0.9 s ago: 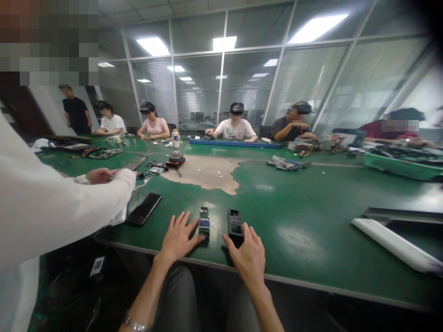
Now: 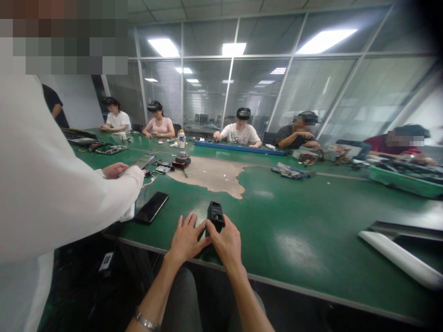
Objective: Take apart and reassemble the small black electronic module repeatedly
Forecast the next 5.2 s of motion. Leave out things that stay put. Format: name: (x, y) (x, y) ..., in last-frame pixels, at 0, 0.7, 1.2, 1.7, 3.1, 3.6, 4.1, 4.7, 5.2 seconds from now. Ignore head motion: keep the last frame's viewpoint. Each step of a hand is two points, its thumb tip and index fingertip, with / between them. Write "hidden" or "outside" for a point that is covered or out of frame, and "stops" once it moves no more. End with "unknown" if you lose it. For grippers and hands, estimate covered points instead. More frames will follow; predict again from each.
black plastic module casing: (216, 217) (213, 226) (214, 226) (216, 226) (239, 230) (240, 230) (234, 218) (219, 214) (216, 221)
left hand: (211, 239)/(208, 222) (206, 239)/(205, 220) (204, 240)/(208, 222) (205, 240)/(208, 221) (215, 240)/(206, 219) (205, 269)/(213, 262) unknown
right hand: (212, 222)/(216, 219) (208, 234)/(219, 224) (207, 233)/(223, 223) (208, 231)/(219, 224) (230, 237)/(257, 228) (232, 236)/(247, 229) (229, 223)/(239, 217) (213, 217)/(223, 213) (209, 225)/(222, 218)

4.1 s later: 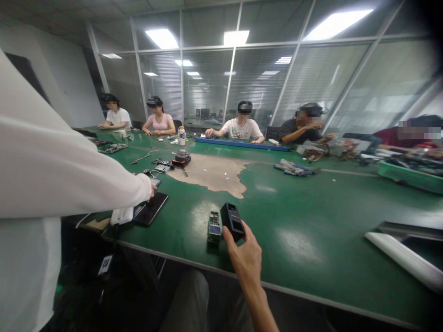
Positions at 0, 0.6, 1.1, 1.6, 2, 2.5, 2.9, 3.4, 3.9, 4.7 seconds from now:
black plastic module casing: (233, 222) (217, 218) (215, 224) (214, 226) (218, 218) (236, 229) (236, 231) (236, 231) (221, 219) (214, 226)
right hand: (227, 228)/(239, 220) (211, 222)/(221, 216) (207, 229)/(221, 221) (207, 234)/(221, 224) (213, 225)/(223, 217) (231, 236)/(241, 227) (228, 240)/(251, 228) (229, 240)/(245, 230) (217, 224)/(226, 216) (208, 234)/(221, 224)

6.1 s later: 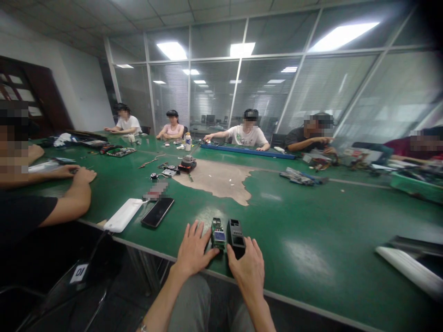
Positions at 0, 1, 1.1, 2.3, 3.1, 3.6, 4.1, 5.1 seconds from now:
black plastic module casing: (235, 236) (236, 236) (237, 237) (238, 236) (220, 223) (219, 223) (218, 232) (240, 237)
right hand: (230, 245)/(245, 237) (232, 246)/(250, 235) (234, 247)/(250, 235) (233, 245)/(245, 239) (215, 230)/(230, 221) (215, 228)/(228, 220) (211, 241)/(228, 230) (234, 246)/(247, 238)

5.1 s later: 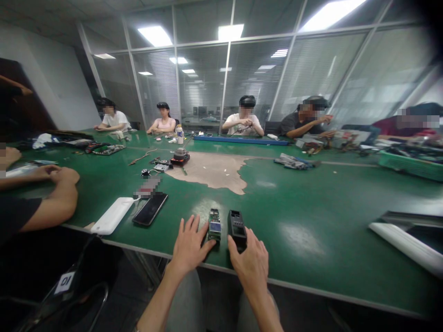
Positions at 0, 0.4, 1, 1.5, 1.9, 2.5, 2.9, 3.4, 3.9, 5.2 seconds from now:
black plastic module casing: (237, 228) (236, 229) (236, 229) (219, 218) (215, 220) (215, 227) (215, 224) (239, 226) (238, 229) (215, 221)
right hand: (232, 237)/(245, 228) (230, 239)/(252, 227) (230, 240)/(245, 228) (215, 227)/(224, 218) (210, 226)/(221, 215) (209, 236)/(223, 224) (209, 231)/(218, 224) (233, 233)/(244, 224) (231, 239)/(250, 228) (210, 226)/(218, 222)

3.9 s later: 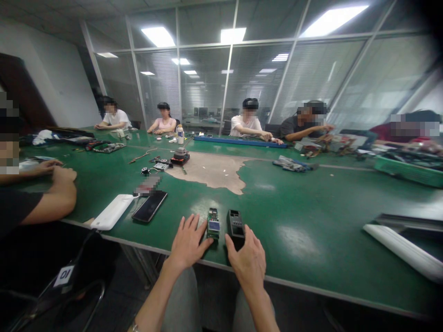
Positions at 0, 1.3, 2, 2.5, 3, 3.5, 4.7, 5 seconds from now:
black plastic module casing: (235, 227) (213, 218) (214, 223) (216, 213) (239, 227) (238, 227) (214, 215) (214, 218)
right hand: (229, 236)/(247, 226) (209, 223)/(216, 219) (206, 232)/(224, 221) (211, 222)/(221, 215) (234, 233)/(244, 226) (231, 236)/(252, 226) (210, 221)/(217, 216) (209, 224)/(219, 217)

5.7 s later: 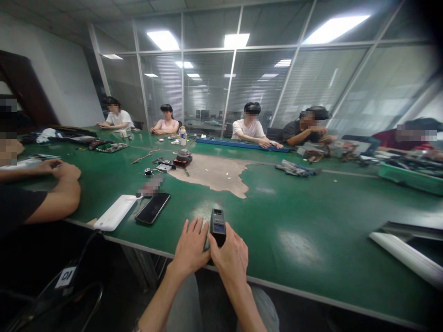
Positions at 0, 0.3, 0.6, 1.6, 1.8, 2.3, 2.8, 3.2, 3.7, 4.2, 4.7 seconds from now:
black plastic module casing: (218, 226) (218, 226) (220, 221) (243, 235) (243, 235) (223, 221) (217, 225) (218, 230) (218, 225) (241, 225) (243, 233)
right hand: (213, 234)/(226, 223) (212, 235)/(224, 226) (215, 228)/(224, 221) (235, 244)/(258, 234) (236, 246)/(258, 234) (221, 228)/(227, 223) (213, 232)/(221, 225) (212, 239)/(223, 229) (213, 232)/(219, 226) (237, 232)/(246, 223) (235, 243)/(256, 232)

